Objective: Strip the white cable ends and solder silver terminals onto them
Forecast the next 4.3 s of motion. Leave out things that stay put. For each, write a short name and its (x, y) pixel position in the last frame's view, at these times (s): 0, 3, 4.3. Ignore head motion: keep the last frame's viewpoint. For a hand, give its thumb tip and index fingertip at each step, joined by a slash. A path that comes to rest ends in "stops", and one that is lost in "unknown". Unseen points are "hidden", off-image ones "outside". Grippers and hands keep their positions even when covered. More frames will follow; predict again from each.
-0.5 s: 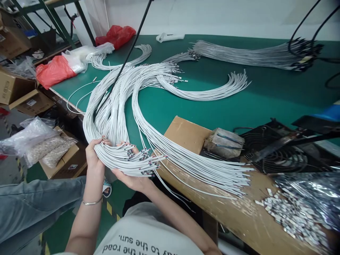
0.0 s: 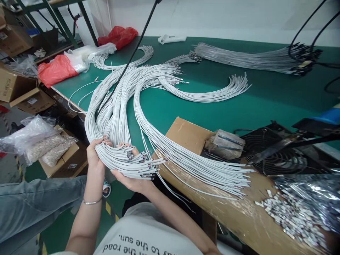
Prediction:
bundle of white cables with silver terminals: (93, 117) (23, 141) outside
left hand: (103, 141)/(102, 135) (87, 133)/(94, 133) (64, 112)/(72, 112)
right hand: (110, 168)/(109, 148) (83, 159)/(83, 146) (82, 165)/(90, 133)

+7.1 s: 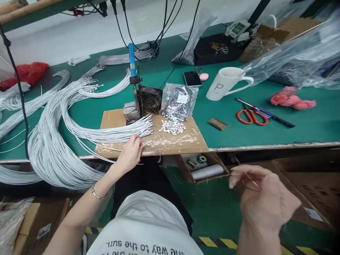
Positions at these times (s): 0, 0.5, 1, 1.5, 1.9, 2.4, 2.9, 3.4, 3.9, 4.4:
single white cable: (93, 153) (100, 135) (108, 123) (110, 121) (107, 121) (103, 123) stops
red-handled scissors: (251, 115) (251, 115) (251, 115) (251, 115) (251, 115) (206, 135) (158, 158) (157, 157) (155, 157) (152, 159)
thin solder wire: (252, 180) (183, 144) (162, 137) (170, 131) (169, 138) (167, 145) (165, 154) (163, 153) stops
left hand: (142, 145)/(143, 149) (149, 141)/(145, 142) (145, 133)/(143, 137) (144, 135)/(143, 139) (145, 135)/(146, 140) (141, 136)/(142, 140) (138, 136)/(139, 142) (140, 138)/(141, 143) (140, 138)/(140, 143) (141, 141)/(143, 144)
right hand: (264, 172)/(237, 170) (180, 146)/(174, 150) (153, 136)/(149, 136) (171, 130)/(163, 133) (262, 116)/(265, 113) unknown

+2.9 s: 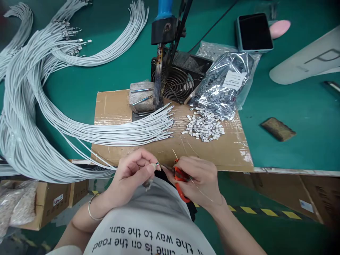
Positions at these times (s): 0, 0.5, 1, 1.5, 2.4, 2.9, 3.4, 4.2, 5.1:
red-handled scissors: (177, 178) (177, 179) (175, 178) (169, 180) (172, 181) (172, 182) (172, 182) (203, 177) (188, 175)
thin solder wire: (193, 183) (192, 183) (189, 182) (188, 183) (186, 187) (187, 188) (187, 189) (197, 156) (173, 154)
left hand: (156, 163)/(156, 169) (158, 167)/(158, 171) (158, 167)/(156, 170) (161, 172)/(162, 175) (158, 170)/(155, 175) (158, 171)/(156, 175) (159, 171)/(154, 176) (154, 163)/(155, 170) (161, 165)/(155, 170)
right hand: (165, 167)/(184, 181) (167, 167)/(183, 183) (167, 167)/(178, 181) (164, 166)/(173, 185) (168, 169)/(179, 188) (168, 169)/(178, 187) (170, 171)/(177, 186) (188, 159)/(189, 179) (169, 165)/(170, 177)

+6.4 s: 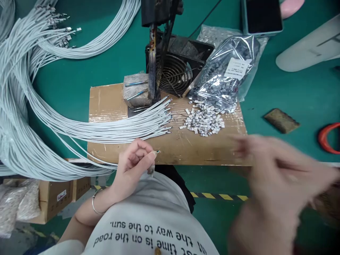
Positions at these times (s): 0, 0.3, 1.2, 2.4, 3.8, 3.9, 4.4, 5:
single white cable: (81, 156) (82, 154) (81, 152) (81, 151) (85, 150) (85, 150) (86, 146) (87, 143)
thin solder wire: (184, 167) (185, 164) (186, 166) (186, 163) (197, 164) (197, 164) (193, 168) (195, 154)
left hand: (155, 152)/(151, 157) (155, 153)/(151, 160) (156, 154)/(153, 159) (158, 153)/(157, 154) (162, 159)/(165, 160) (162, 159)/(165, 160) (162, 160)/(167, 162) (166, 153)/(161, 160)
right hand: (223, 142)/(215, 146) (159, 156)/(152, 153) (159, 152)/(160, 160) (167, 150)/(160, 148) (170, 154)/(166, 155) (170, 154)/(166, 155) (170, 153)/(168, 161) (182, 150)/(170, 157)

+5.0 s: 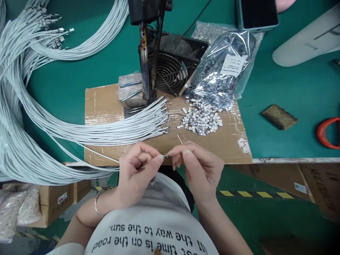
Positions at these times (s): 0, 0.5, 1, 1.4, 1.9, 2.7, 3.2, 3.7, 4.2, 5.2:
single white cable: (81, 147) (82, 146) (79, 156) (80, 151) (81, 147) (86, 142) stops
thin solder wire: (191, 154) (188, 146) (201, 146) (202, 149) (192, 147) stops
small silver terminal: hidden hidden hidden (171, 136) (162, 141) stops
left hand: (162, 155)/(158, 162) (162, 155)/(156, 163) (153, 144)/(151, 152) (153, 142)/(152, 147) (153, 140)/(151, 146) (157, 146)/(155, 148) (158, 145)/(156, 149) (159, 145)/(156, 149) (159, 144)/(157, 148) (158, 142)/(157, 146)
right hand: (179, 151)/(167, 158) (175, 143)/(177, 158) (182, 125)/(181, 128) (172, 134)/(171, 136) (164, 138)/(163, 139) (164, 139)/(165, 141) (162, 142)/(163, 143) (163, 142)/(163, 142) (163, 142)/(163, 144) (166, 139)/(162, 139)

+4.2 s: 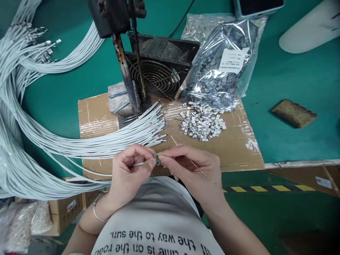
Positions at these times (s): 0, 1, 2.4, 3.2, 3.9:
single white cable: (76, 165) (78, 165) (73, 164) (74, 159) (76, 154)
thin solder wire: (193, 164) (192, 164) (183, 156) (172, 144) (169, 137)
small silver terminal: (158, 160) (159, 157) (146, 133) (141, 122) (140, 117)
left hand: (155, 159)/(153, 164) (155, 156)/(153, 161) (141, 134)/(139, 138) (137, 123)/(136, 127) (137, 118)/(135, 123)
right hand: (159, 157)/(159, 160) (162, 153)/(158, 153) (158, 141)/(160, 148) (150, 128)/(153, 135) (149, 123)/(151, 129)

